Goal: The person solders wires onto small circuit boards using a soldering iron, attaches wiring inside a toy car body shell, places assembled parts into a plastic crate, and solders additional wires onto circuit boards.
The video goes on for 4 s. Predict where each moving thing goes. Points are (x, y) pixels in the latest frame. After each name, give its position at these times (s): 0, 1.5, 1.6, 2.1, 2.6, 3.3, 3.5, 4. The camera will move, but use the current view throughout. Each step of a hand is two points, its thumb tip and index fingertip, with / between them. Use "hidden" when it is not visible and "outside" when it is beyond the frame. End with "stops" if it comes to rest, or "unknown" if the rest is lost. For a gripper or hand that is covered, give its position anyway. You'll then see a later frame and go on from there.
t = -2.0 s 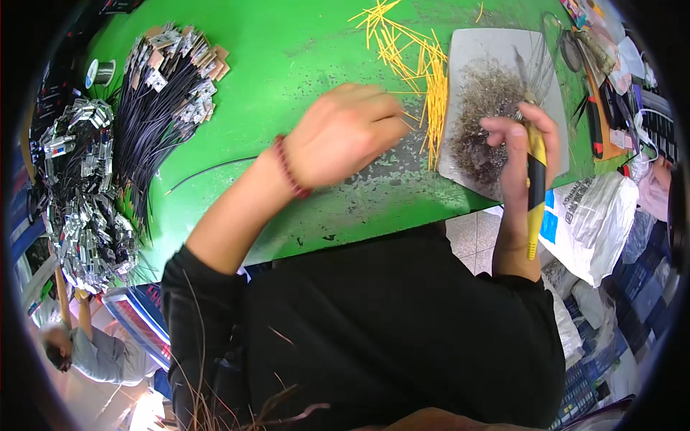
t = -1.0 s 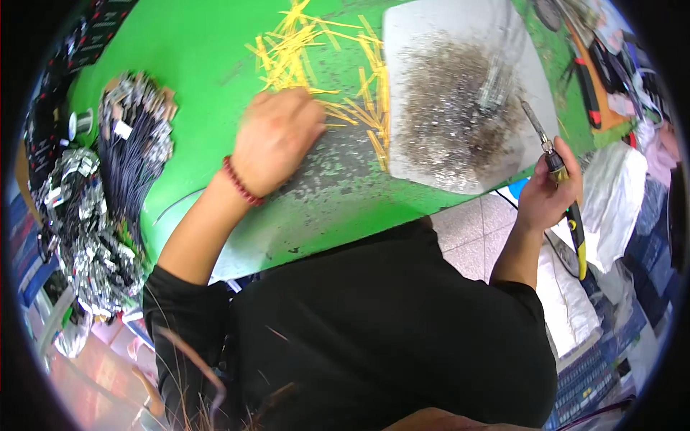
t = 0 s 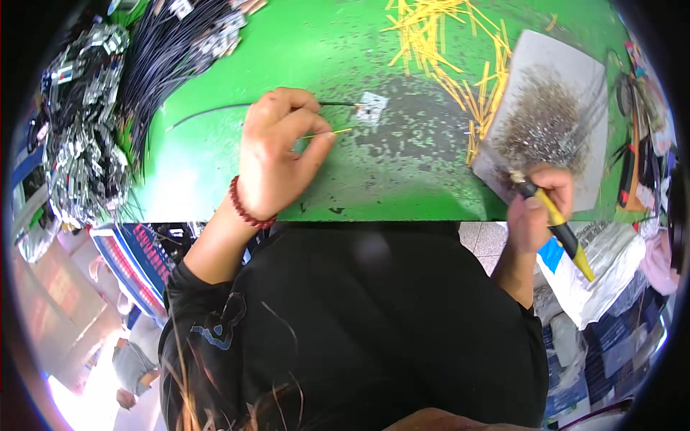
yellow and black soldering iron: (539, 198) (473, 181) (493, 187) (560, 195) (555, 195) (456, 175) stops
short yellow wire: (328, 133) (343, 118) (339, 120) hidden hidden hidden hidden hidden
left hand: (325, 136)/(321, 130) (338, 118)/(336, 118) (338, 120)/(335, 118) (442, 94)/(444, 85) (410, 81)/(405, 73) (344, 119)/(340, 117) stops
right hand: (533, 199)/(537, 177) (453, 185)/(474, 157) (478, 186)/(496, 162) (557, 188)/(565, 173) (551, 185)/(558, 170) (433, 168)/(448, 150) (428, 169)/(444, 151) (430, 172)/(451, 141)

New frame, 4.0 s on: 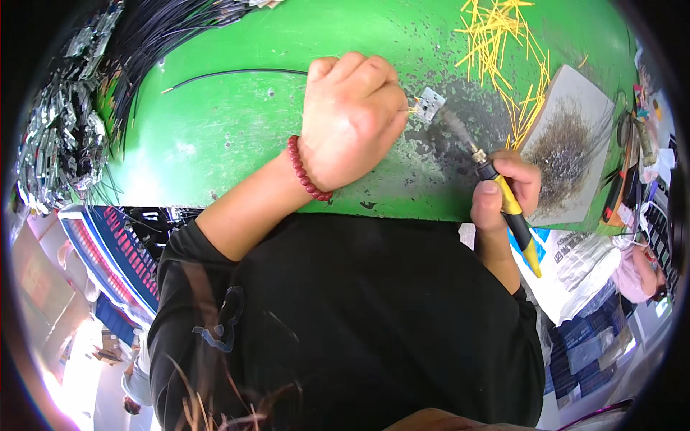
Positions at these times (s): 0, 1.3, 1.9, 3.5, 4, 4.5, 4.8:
yellow and black soldering iron: (498, 187) (489, 148) (480, 149) (529, 136) (474, 146) (486, 143) (501, 147)
short yellow wire: (411, 110) hidden hidden (389, 115) (389, 115) hidden hidden
chrome toy car part with black wires: hidden hidden hidden outside (182, 67) stops
right hand: (481, 182)/(502, 156) (470, 103)/(481, 78) (460, 101)/(465, 79) (502, 105)/(506, 82) (441, 124)/(447, 105) (446, 121)/(465, 97) (452, 133)/(484, 104)

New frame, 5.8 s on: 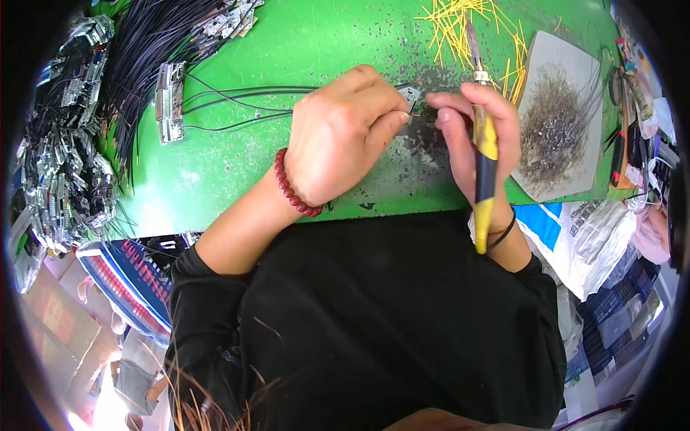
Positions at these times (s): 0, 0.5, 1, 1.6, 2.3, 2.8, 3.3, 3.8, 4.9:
yellow and black soldering iron: (484, 131) (443, 124) (599, 208) (584, 196) (501, 178) (492, 174) (493, 175) (490, 171) (481, 103)
left hand: (399, 116)/(398, 112) (390, 119)/(396, 111) (381, 111)/(389, 107) (373, 107)/(374, 102) (390, 105)/(387, 102) (394, 103)/(389, 102) (396, 102)/(390, 102) (396, 99)/(387, 101) (405, 103)/(399, 96)
right hand: (434, 115)/(455, 86) (419, 119)/(409, 95) (606, 201)/(597, 160) (580, 179)/(583, 177) (480, 168)/(491, 152) (464, 164)/(481, 148) (468, 164)/(485, 149) (464, 162)/(482, 147) (434, 83)/(447, 49)

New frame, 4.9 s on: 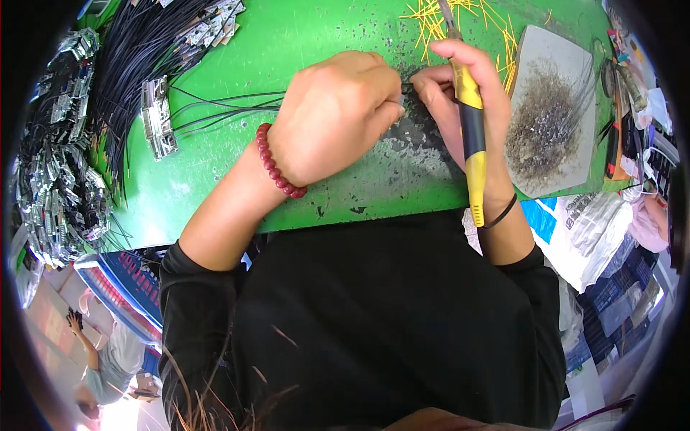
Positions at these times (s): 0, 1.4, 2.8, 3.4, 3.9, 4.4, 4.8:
yellow and black soldering iron: (469, 101) (489, 139) (486, 176) (482, 175) (489, 178) (490, 126) (474, 93)
left hand: (391, 104)/(384, 98) (391, 117)/(390, 113) (383, 104)/(382, 104) (386, 105)/(384, 103) (386, 103)/(384, 101) (362, 88)/(356, 76) (357, 41)/(347, 43)
right hand: (420, 83)/(432, 47) (450, 117)/(457, 85) (460, 170)/(476, 150) (454, 164)/(469, 148) (462, 169)/(481, 150) (447, 101)/(451, 75) (424, 70)/(430, 37)

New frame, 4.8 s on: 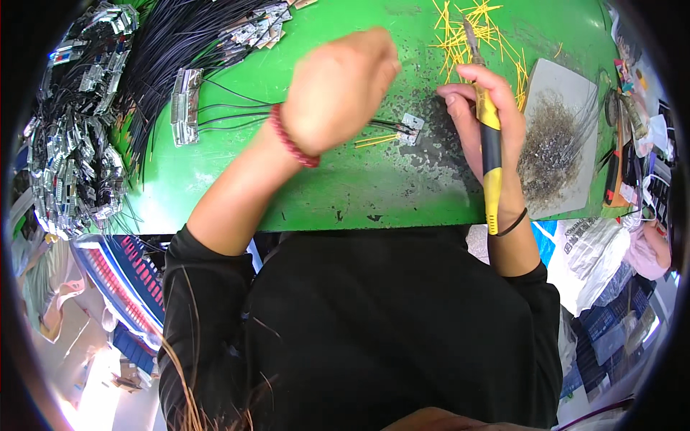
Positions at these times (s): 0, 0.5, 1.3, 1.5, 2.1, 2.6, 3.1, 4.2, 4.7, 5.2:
yellow and black soldering iron: (487, 119) (447, 117) (482, 110) (482, 102) (483, 111) (484, 115) (492, 133) (436, 135) (573, 218) (577, 215)
left hand: (393, 63)/(383, 63) outside (390, 93)/(382, 89) (389, 102)/(386, 95) (390, 88)/(383, 81) (397, 116)/(395, 105) (401, 111)/(398, 106) (404, 124)/(403, 121) (388, 118)/(392, 118) (386, 119)/(389, 118)
right hand: (446, 95)/(455, 67) (416, 105)/(413, 81) (420, 97)/(448, 60) (428, 81)/(443, 46) (433, 94)/(450, 59) (431, 84)/(447, 49) (435, 112)/(457, 82) (417, 130)/(414, 97) (578, 206)/(573, 178) (573, 191)/(576, 192)

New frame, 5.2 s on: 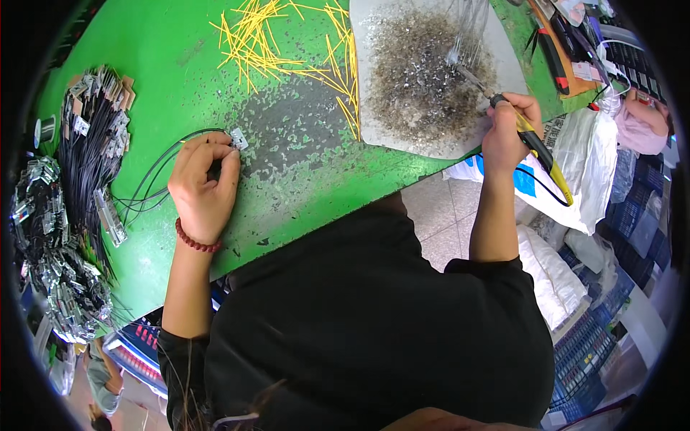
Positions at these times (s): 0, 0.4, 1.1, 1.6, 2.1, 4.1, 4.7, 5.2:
yellow and black soldering iron: (521, 124) (527, 127) (344, 153) (345, 156) (346, 154) (284, 117) (288, 124) (285, 128)
left hand: (228, 152)/(226, 151) (234, 149)/(230, 150) (238, 146)/(234, 146) (238, 146)/(234, 144) stops
right hand: (499, 99)/(505, 97) (508, 101)/(512, 99) (310, 161)/(321, 136) (314, 159)/(322, 136) (310, 158)/(322, 134) (251, 122)/(230, 96) (252, 130)/(232, 102) (252, 133)/(231, 107)

